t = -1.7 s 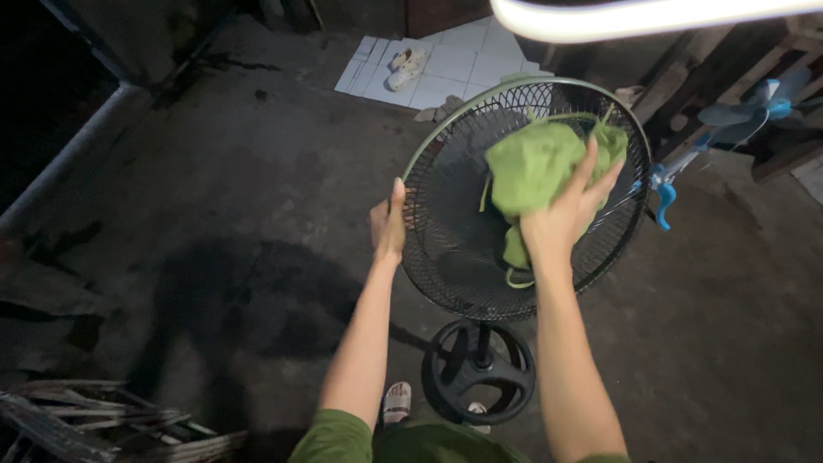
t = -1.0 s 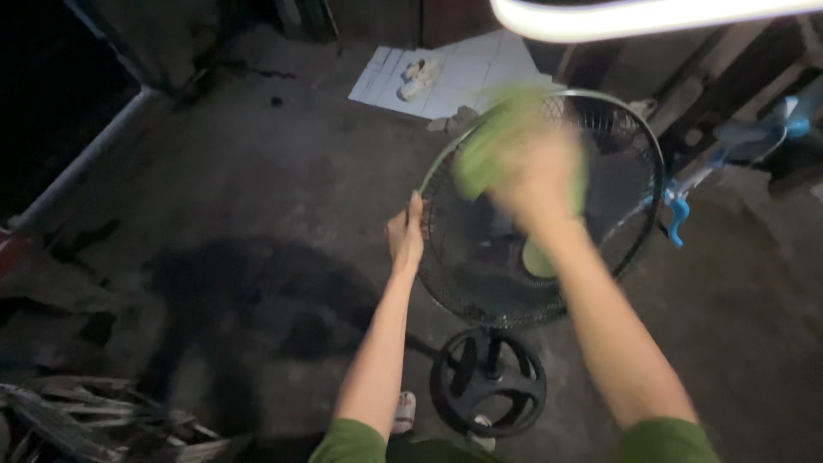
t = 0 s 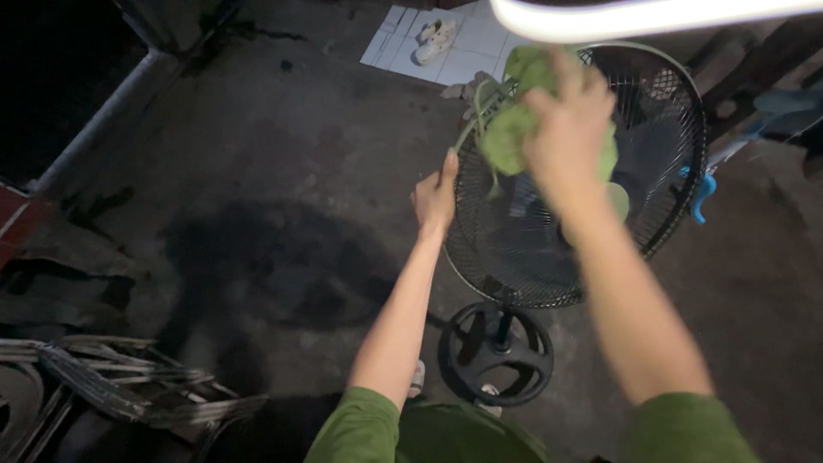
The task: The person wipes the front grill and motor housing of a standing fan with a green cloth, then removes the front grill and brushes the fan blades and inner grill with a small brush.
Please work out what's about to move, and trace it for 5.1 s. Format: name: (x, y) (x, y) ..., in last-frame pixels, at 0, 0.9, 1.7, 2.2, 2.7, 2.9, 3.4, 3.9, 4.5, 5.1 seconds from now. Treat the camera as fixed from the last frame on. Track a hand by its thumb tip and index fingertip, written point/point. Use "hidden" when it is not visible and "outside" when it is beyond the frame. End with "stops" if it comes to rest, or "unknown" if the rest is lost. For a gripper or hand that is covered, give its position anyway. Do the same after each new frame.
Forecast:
green cloth: (534, 118) (494, 136) (529, 295) (602, 240) (610, 244) (601, 262) (578, 271) (522, 254) (519, 203) (448, 227)
black standing fan with green rim: (575, 177) (559, 196) (472, 168) (481, 167) (490, 171) (498, 170) (500, 169) (485, 173) stops
left hand: (450, 162)/(453, 186) (429, 187)/(437, 207) (343, 176)/(366, 183) (351, 182)/(371, 188) (395, 214)/(382, 176) (400, 204)/(390, 171) (412, 205)/(400, 181) (405, 199)/(387, 174) (409, 203)/(390, 179) (416, 207)/(394, 181)
right hand: (519, 148)/(515, 117) (510, 134)/(502, 103) (556, 268)/(544, 266) (621, 228)/(604, 215) (613, 233)/(597, 228) (595, 260)/(591, 253) (558, 263)/(565, 252) (514, 262)/(536, 248) (485, 230)/(516, 206) (436, 246)/(431, 234)

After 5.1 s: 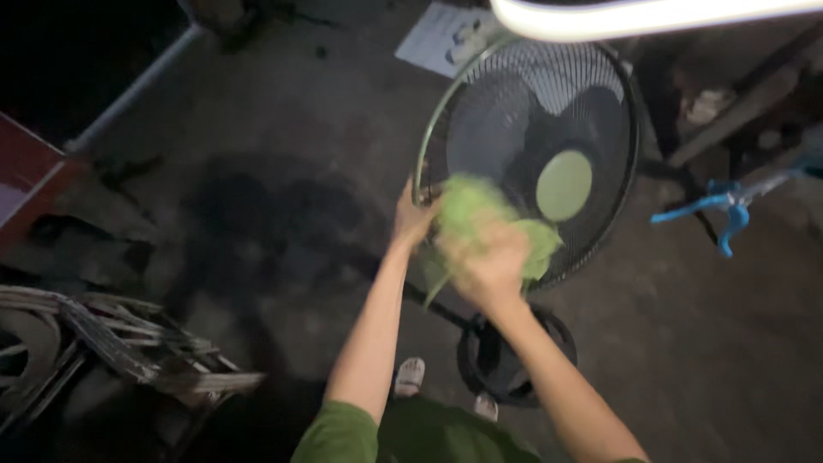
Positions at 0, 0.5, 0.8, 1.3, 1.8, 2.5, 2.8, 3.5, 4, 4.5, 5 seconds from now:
green cloth: (486, 221) (497, 175) (539, 145) (620, 114) (585, 127) (457, 144) (543, 75) (451, 156) (489, 94) (585, 94) (486, 278)
black standing fan with green rim: (527, 163) (524, 157) (526, 164) (547, 168) (535, 182) (534, 177) (538, 174) (536, 166) (531, 170) (529, 172) (521, 156)
left hand: (449, 196)/(428, 167) (417, 183)/(418, 168) (422, 187)/(423, 176) (424, 184)/(434, 176) (415, 183)/(422, 175) (420, 184)/(430, 181) (421, 180)/(428, 171) (419, 184)/(423, 177) (410, 178)/(424, 177) (411, 182)/(421, 174) (407, 174)/(414, 164)
right hand: (470, 239)/(468, 227) (467, 215)/(478, 186) (494, 186)/(493, 168) (555, 156)/(560, 126) (544, 163)/(541, 139) (449, 194)/(435, 175) (508, 120)/(507, 84) (470, 176)/(459, 143) (486, 143)/(480, 119) (546, 115)/(548, 87) (482, 310)/(475, 304)

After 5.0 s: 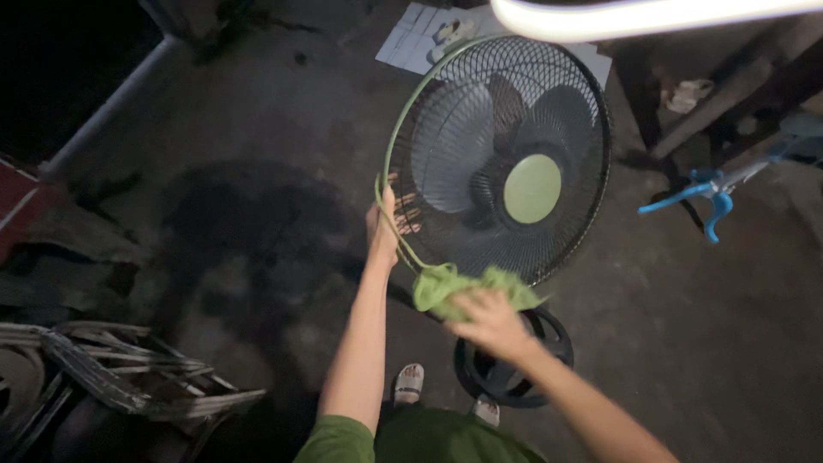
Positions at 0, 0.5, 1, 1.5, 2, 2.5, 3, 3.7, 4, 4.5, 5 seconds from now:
green cloth: (469, 288) (483, 244) (432, 302) (432, 228) (616, 212) (503, 342) (627, 175) (621, 149) (498, 98) (617, 183) (590, 233)
black standing fan with green rim: (496, 166) (498, 167) (492, 151) (499, 172) (496, 187) (498, 183) (501, 193) (500, 185) (511, 188) (497, 176) (489, 180)
left hand: (385, 189)/(393, 179) (383, 189)/(393, 177) (385, 187)/(400, 186) (383, 198)/(397, 190) (365, 190)/(385, 184) (366, 193)/(386, 182) (376, 197)/(391, 186) (378, 194)/(392, 187) (387, 194)/(401, 189) (376, 187)/(389, 178) (371, 191)/(387, 189)
right hand: (467, 320)/(460, 315) (485, 282)/(492, 274) (439, 320)/(454, 301) (422, 237)/(409, 203) (647, 175)/(649, 163) (545, 305)/(548, 301) (622, 127)/(646, 97) (622, 113)/(643, 74) (471, 124)/(467, 104) (620, 183)/(651, 160) (611, 214)/(632, 203)

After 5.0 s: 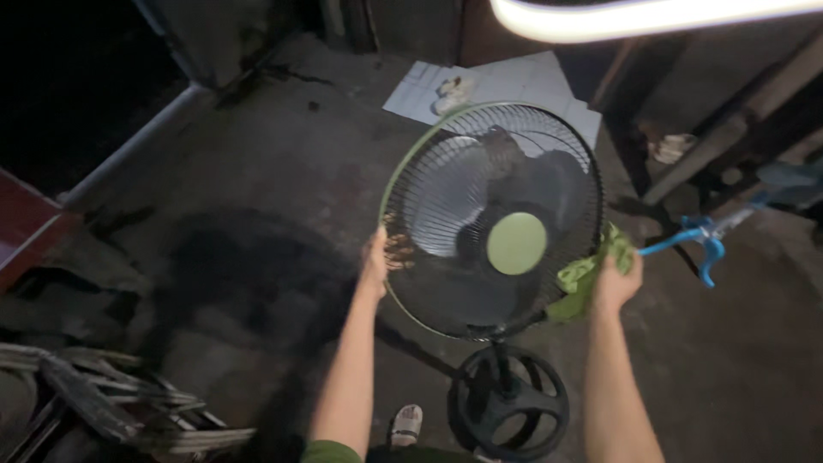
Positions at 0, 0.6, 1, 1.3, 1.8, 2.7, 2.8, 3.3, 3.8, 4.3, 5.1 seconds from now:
green cloth: (589, 274) (491, 141) (580, 289) (511, 335) (530, 237) (515, 223) (449, 263) (596, 202) (491, 349) (451, 281) (463, 266)
black standing fan with green rim: (491, 221) (489, 223) (490, 213) (481, 205) (483, 210) (489, 216) (494, 211) (486, 214) (493, 203) (508, 213) (509, 220)
left hand: (381, 230)/(395, 228) (381, 231)/(394, 229) (379, 227)/(391, 221) (377, 231)/(386, 225) (377, 241)/(389, 238) (379, 238)/(391, 229) (383, 237)/(395, 227) (367, 228)/(381, 218) (377, 225)/(391, 216) (399, 241)/(409, 236) (398, 240)/(410, 233)
right hand: (608, 255)/(626, 245) (493, 154)/(484, 125) (592, 281)/(619, 272) (523, 327)/(519, 319) (525, 262)/(534, 242) (487, 270)/(484, 258) (455, 289)/(440, 276) (606, 190)/(620, 160) (519, 342)/(533, 334) (433, 319)/(419, 293) (439, 304)/(427, 284)

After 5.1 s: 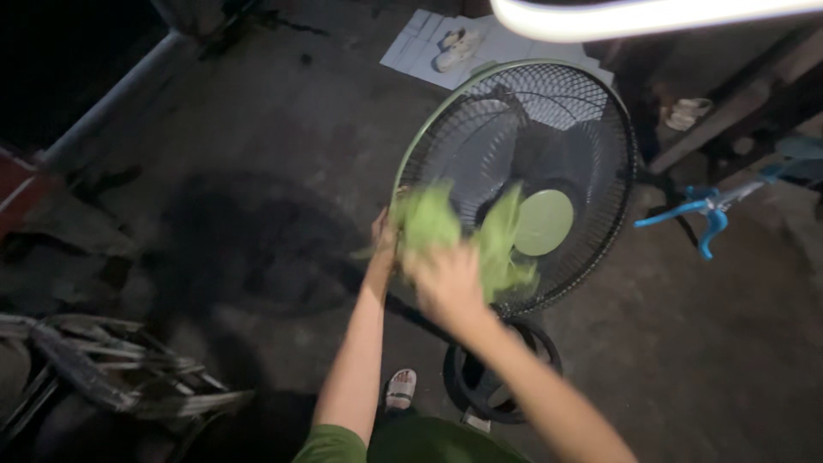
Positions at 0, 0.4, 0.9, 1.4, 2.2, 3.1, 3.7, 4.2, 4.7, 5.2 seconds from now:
green cloth: (460, 238) (499, 161) (549, 303) (518, 228) (431, 214) (552, 390) (570, 292) (651, 363) (740, 386) (651, 455)
black standing fan with green rim: (514, 189) (517, 191) (501, 183) (491, 182) (530, 195) (538, 235) (539, 323) (581, 386) (591, 399) (600, 404)
left hand: (394, 205)/(407, 197) (392, 211)/(407, 205) (385, 201)/(408, 204) (375, 217)/(385, 204) (399, 219)/(410, 210) (400, 238)/(411, 229) (401, 286)/(422, 269) (431, 357)/(455, 310) (508, 414)/(464, 327) (505, 444)/(454, 347)
right hand: (433, 276)/(421, 256) (515, 153)/(505, 124) (579, 282)/(588, 270) (537, 227)/(545, 209) (415, 255)/(398, 237) (552, 405)/(610, 377) (575, 248)/(607, 190) (623, 294)/(670, 264) (767, 367)/(777, 331) (706, 408)/(693, 389)

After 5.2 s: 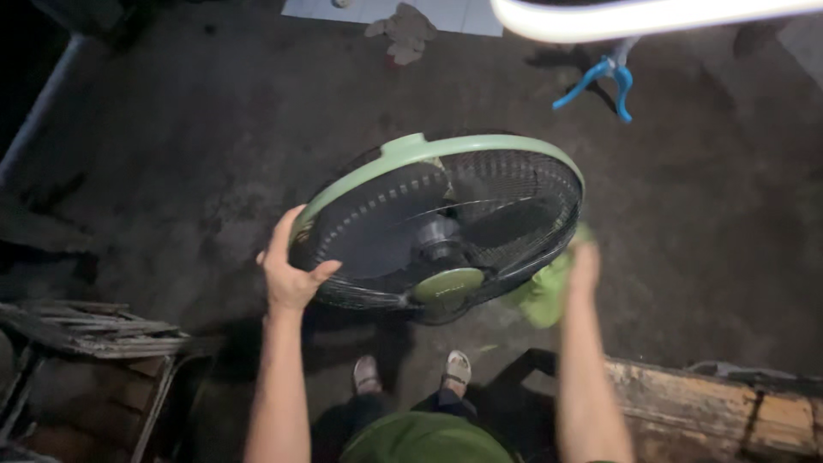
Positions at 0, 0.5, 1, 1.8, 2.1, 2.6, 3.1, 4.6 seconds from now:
green cloth: (548, 288) (398, 154) (309, 227) (352, 298) (342, 303) (592, 387) (666, 412) hidden
black standing fan with green rim: (437, 229) (435, 237) (425, 235) (441, 223) (445, 204) (445, 204) (445, 204) (458, 242)
left hand: (341, 261)/(299, 207) (355, 245)/(310, 199) (363, 244)/(295, 185) (338, 295)/(348, 284) (338, 317)/(338, 297) (593, 404)/(610, 366) (636, 407)/(637, 380) (398, 206)/(387, 183)
right hand: (580, 236)/(574, 226) (341, 201)/(317, 166) (267, 203)/(259, 130) (405, 229)/(409, 192) (383, 308)/(399, 274) (603, 397)/(621, 378) (682, 436)/(723, 429) (441, 193)/(456, 157)

